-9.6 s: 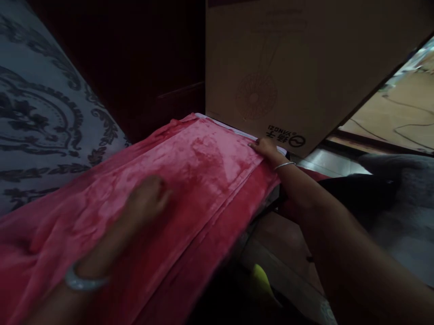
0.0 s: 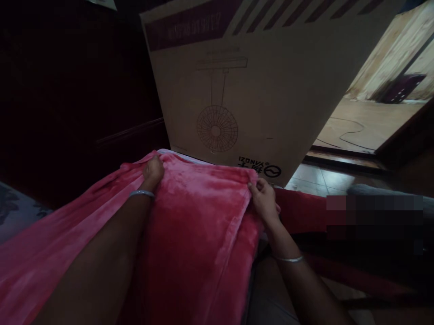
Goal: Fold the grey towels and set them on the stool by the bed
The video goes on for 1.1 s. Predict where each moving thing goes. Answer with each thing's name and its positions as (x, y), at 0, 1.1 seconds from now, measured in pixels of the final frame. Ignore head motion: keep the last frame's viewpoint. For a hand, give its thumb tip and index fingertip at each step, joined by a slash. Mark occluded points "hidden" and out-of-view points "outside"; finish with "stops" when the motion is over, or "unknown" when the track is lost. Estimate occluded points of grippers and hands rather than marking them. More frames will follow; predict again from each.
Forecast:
pink-red plush blanket: (183, 244) (155, 285)
left hand: (163, 159)/(161, 159) (129, 194)/(131, 192)

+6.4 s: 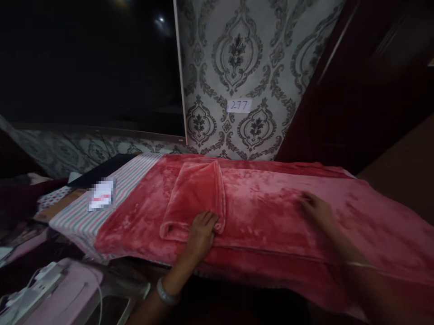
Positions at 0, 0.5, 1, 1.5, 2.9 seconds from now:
pink-red plush blanket: (278, 212) (271, 211) (271, 211) (287, 215) (289, 213)
left hand: (208, 232)/(219, 218) (207, 230)/(219, 220) (209, 234)/(221, 224) (229, 233)/(240, 226) (204, 220)/(204, 206)
right hand: (303, 199)/(298, 197) (213, 169)/(215, 172) unknown

